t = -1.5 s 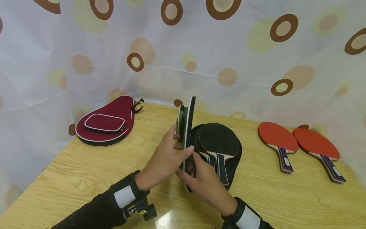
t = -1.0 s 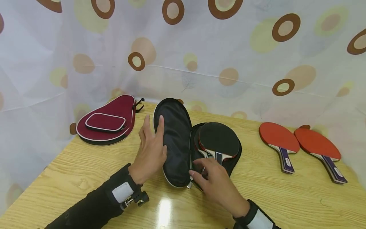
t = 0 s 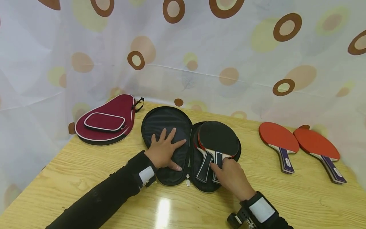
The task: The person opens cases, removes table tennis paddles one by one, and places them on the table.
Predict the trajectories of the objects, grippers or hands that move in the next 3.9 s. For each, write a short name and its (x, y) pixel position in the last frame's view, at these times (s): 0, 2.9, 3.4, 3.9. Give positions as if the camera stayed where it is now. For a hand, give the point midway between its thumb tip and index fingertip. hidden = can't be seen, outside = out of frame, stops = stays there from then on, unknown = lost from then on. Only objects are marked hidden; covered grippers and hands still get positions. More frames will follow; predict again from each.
black-faced table tennis paddle: (218, 142) hidden hidden (354, 213)

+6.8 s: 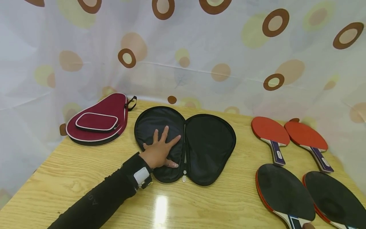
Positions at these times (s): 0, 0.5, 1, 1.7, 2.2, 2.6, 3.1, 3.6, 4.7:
green paddle case: (185, 146) (185, 146) (185, 146) (185, 146) (185, 146) (191, 144) (207, 138) (209, 144) (207, 149)

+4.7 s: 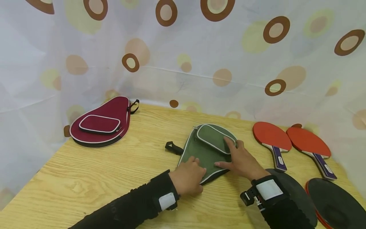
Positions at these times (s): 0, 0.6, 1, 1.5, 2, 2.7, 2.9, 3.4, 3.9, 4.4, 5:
green paddle case: (207, 153) (204, 157) (203, 159) (200, 160) (199, 160) stops
left hand: (206, 177) (191, 171) (186, 163) (177, 159) unknown
right hand: (223, 149) (223, 148) (222, 150) (227, 161) (220, 171) (208, 177) (205, 178) (206, 162) (205, 161) stops

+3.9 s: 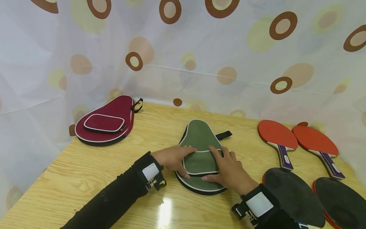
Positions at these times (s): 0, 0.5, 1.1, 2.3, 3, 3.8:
green paddle case: (200, 157) (201, 158) (201, 158) (192, 146) (172, 134) (158, 130)
left hand: (198, 160) (196, 161) (195, 159) (208, 161) (187, 147) (171, 140)
right hand: (209, 160) (207, 162) (208, 163) (217, 159) (221, 155) (219, 158)

